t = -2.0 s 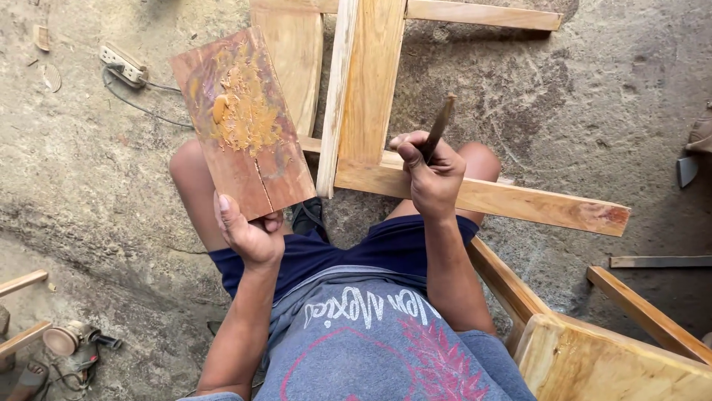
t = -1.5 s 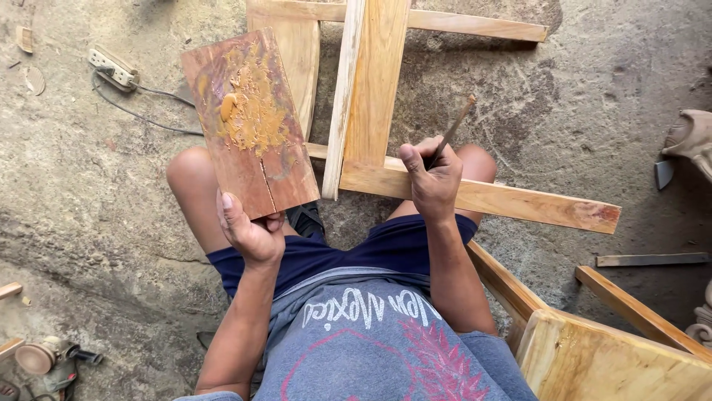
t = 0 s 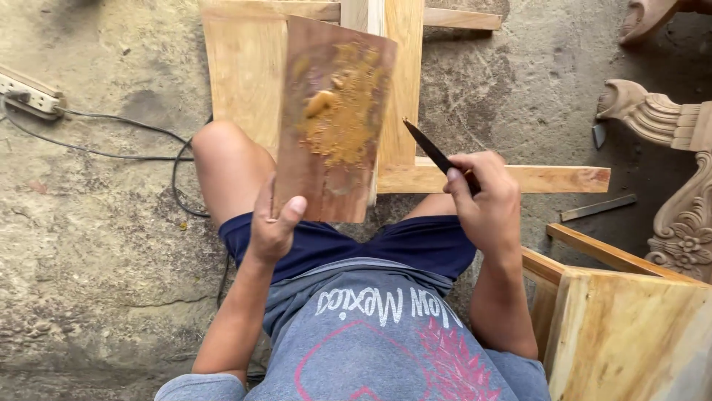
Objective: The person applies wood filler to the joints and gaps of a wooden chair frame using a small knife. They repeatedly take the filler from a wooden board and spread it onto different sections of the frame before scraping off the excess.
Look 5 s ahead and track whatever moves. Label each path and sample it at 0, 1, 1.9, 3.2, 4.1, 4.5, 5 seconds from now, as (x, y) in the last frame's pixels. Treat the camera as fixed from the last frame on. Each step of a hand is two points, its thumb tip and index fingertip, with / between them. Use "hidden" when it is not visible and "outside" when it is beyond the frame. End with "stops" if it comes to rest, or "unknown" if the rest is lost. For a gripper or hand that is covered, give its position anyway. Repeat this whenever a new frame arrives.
reddish wooden board with filler: (332, 123) (368, 132) (303, 96) (317, 103) (296, 109) (296, 107) (303, 106)
small dark knife: (443, 163) (394, 187) (391, 195) (386, 195) (384, 206) (385, 215) (395, 183)
left hand: (298, 201)/(292, 171) (316, 200)/(315, 179) (263, 154)/(275, 123) (278, 153)/(298, 127) (257, 157)/(267, 125) (254, 154)/(265, 124) (259, 155)/(257, 122)
right hand: (444, 172)/(443, 157) (408, 194)/(410, 174) (393, 216)/(393, 194) (393, 211)/(389, 188) (393, 235)/(394, 204) (392, 249)/(388, 213) (398, 201)/(397, 179)

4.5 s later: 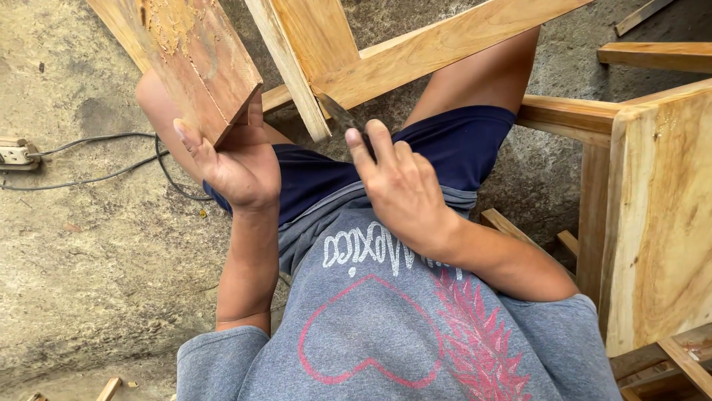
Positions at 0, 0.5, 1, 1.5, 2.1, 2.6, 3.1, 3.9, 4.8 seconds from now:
reddish wooden board with filler: (187, 42) (190, 37) (172, 34) (179, 27) (192, 37) (187, 39) (173, 44) (142, 47) (146, 80)
small dark knife: (354, 128) (343, 85) (366, 131) (359, 129) (332, 94) (313, 75) outside (397, 78) (364, 42)
left hand: (174, 130)/(172, 83) (176, 130)/(157, 88) (163, 126)/(158, 79) (171, 121)/(169, 70) (185, 126)/(195, 77) (185, 139)/(195, 87) (186, 147)/(194, 97) (156, 158)/(149, 100) (174, 183)/(142, 125)
right hand: (380, 164)/(357, 124) (357, 107)/(343, 77) (384, 164)/(365, 131) (367, 153)/(356, 123) (342, 119)/(330, 89) (322, 106)/(309, 76) (296, 13)/outside (409, 107)/(402, 73) (383, 55)/(367, 34)

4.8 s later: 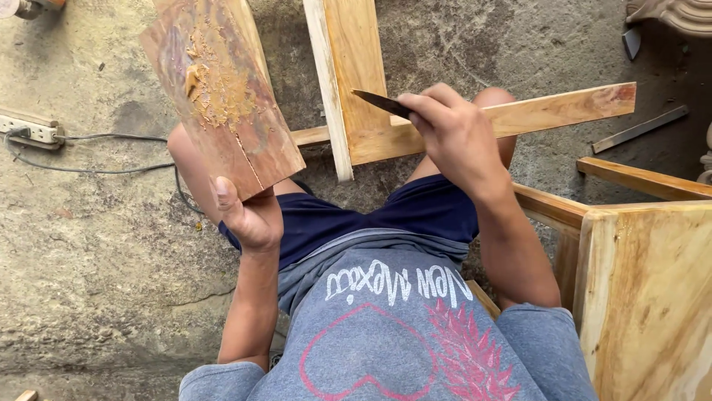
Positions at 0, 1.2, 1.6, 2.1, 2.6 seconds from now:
reddish wooden board with filler: (222, 95) (243, 100) (260, 93) (287, 100) (298, 48)
small dark knife: (400, 110) (395, 145) (398, 142) (323, 111) (351, 110)
left hand: (218, 180)/(201, 127) (237, 191)/(224, 158) (252, 188)/(235, 159) (279, 193)/(281, 174) (277, 144)/(282, 121)
right hand: (413, 123)/(404, 105) (405, 144)/(395, 129) (405, 139)/(397, 121) (354, 127)/(329, 103) (366, 118)/(350, 89)

